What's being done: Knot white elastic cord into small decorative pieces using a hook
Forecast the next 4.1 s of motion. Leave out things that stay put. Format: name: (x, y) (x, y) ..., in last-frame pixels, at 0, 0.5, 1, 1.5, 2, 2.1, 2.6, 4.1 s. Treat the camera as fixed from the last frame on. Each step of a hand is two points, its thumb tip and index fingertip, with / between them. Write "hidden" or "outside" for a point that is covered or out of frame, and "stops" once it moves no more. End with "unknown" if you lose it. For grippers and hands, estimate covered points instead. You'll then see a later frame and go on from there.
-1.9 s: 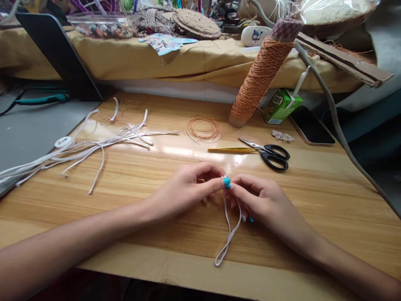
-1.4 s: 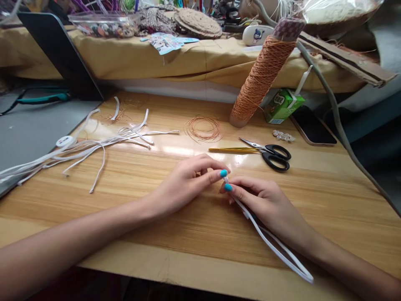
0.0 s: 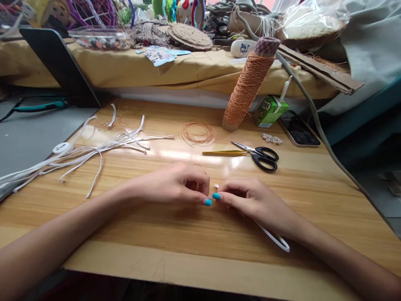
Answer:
short white elastic cord: (262, 228) (256, 215) (254, 196) (239, 224) (234, 213) (234, 213) (240, 196) (235, 212)
left hand: (211, 200)/(202, 202) (205, 162)/(194, 170) (212, 185)/(214, 179) (212, 187)/(219, 183) (202, 165)/(205, 157) (202, 166)/(205, 160) (206, 172)/(217, 167) (208, 176)/(212, 180)
right hand: (217, 193)/(222, 208) (224, 178)/(226, 189) (242, 161)/(241, 169) (243, 159)/(243, 166) (238, 166)/(256, 176) (239, 167)/(254, 178) (227, 169)/(227, 181) (216, 184)/(209, 188)

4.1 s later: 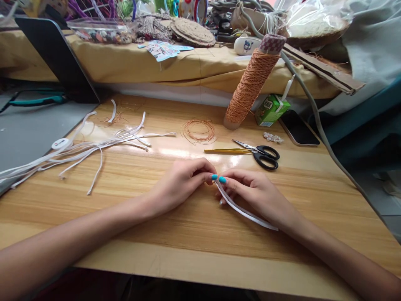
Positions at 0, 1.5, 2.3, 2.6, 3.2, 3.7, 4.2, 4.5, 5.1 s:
short white elastic cord: (238, 209) (227, 168) (226, 172) (224, 173) (223, 173) (222, 171) (225, 170) (224, 174) (222, 175)
left hand: (211, 174)/(214, 178) (215, 173)/(223, 175) (215, 179)/(222, 180) (212, 178)/(214, 178) (211, 176)/(211, 177) (212, 173)/(217, 165) (214, 178)/(219, 178) stops
right hand: (219, 181)/(211, 186) (233, 166)/(232, 163) (229, 166)/(218, 156) (231, 169)/(219, 170) (231, 169)/(224, 172) (232, 171)/(221, 166) (234, 168)/(225, 162) (231, 172)/(221, 170) (229, 175)/(219, 172)

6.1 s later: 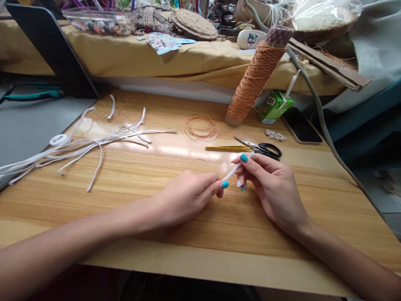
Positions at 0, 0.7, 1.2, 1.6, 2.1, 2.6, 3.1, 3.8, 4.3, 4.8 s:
short white elastic cord: (232, 172) (240, 174) (248, 176) (249, 178) (239, 172) (245, 166) (242, 173) (228, 191) (227, 187) (229, 185)
left hand: (219, 182)/(218, 197) (225, 192)/(215, 209) (240, 201)/(227, 228) (204, 151)/(213, 156) (223, 188)/(223, 183) (221, 182)/(222, 186) (230, 199)/(226, 201) (218, 203)/(228, 195) (220, 188)/(227, 189) (223, 178)/(225, 182)
right hand: (241, 158)/(235, 162) (258, 148)/(254, 155) (266, 142)/(265, 148) (275, 133)/(267, 148) (267, 140)/(256, 151) (274, 137)/(258, 146) (245, 153)/(237, 160) (228, 168)/(227, 174) (227, 170)/(227, 177) (227, 170)/(224, 178)

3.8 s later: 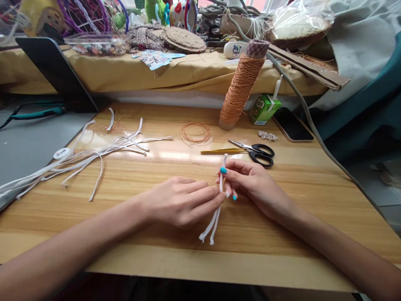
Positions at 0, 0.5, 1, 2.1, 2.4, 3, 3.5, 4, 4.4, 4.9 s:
short white elastic cord: (221, 192) (220, 188) (222, 186) (217, 190) (217, 186) (214, 182) (212, 180) (212, 177) (211, 174) (215, 179)
left hand: (212, 204)/(222, 196) (213, 190)/(220, 191) (216, 181)/(218, 184) (217, 183)/(216, 184) (215, 174)/(214, 177) (208, 171)/(210, 173) (206, 171)/(208, 172) (206, 169)/(207, 169) (204, 161)/(202, 161) (203, 174)/(217, 174)
right hand: (219, 171)/(220, 176) (220, 172)/(221, 179) (219, 172)/(218, 180) (215, 177)/(215, 190) (215, 179)/(212, 189) (214, 179)/(212, 194) (211, 184)/(212, 198) (214, 180)/(218, 197) (213, 179)/(207, 183) (216, 179)/(214, 189)

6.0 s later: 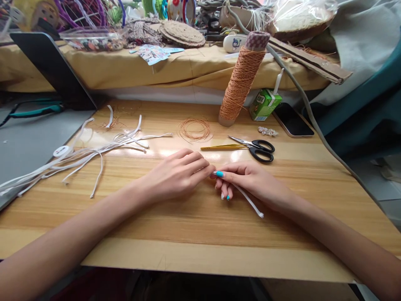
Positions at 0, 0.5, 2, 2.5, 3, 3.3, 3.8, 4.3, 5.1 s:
left hand: (206, 176)/(212, 169) (206, 173)/(211, 173) (205, 170)/(212, 174) (210, 174)/(210, 174) (209, 176)/(209, 174) (209, 176)/(205, 178) (210, 179)/(207, 179) (212, 170)/(216, 164) (207, 173)/(211, 176)
right hand: (215, 174)/(216, 186) (216, 175)/(213, 182) (215, 173)/(208, 178) (217, 175)/(207, 177) (215, 175)/(212, 181) (216, 175)/(211, 184) (215, 176)/(213, 189) (225, 172)/(211, 171) (220, 176)/(208, 176)

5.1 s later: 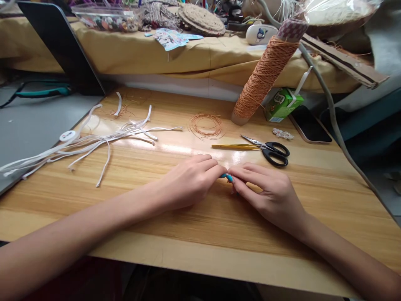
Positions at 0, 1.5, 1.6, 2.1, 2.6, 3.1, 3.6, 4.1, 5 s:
left hand: (220, 173)/(223, 176) (218, 175)/(219, 171) (219, 172)/(219, 170) (218, 165)/(226, 170) (221, 169)/(228, 176) (223, 171)/(231, 172) (223, 173)/(226, 174) (226, 172)/(220, 176) (223, 166)/(228, 167)
right hand: (235, 177)/(221, 175) (229, 178)/(230, 191) (230, 176)/(229, 187) (231, 174)/(227, 183) (228, 176)/(231, 190) (230, 169)/(232, 184) (231, 168)/(233, 184) (226, 182)/(222, 178) (229, 174)/(215, 173)

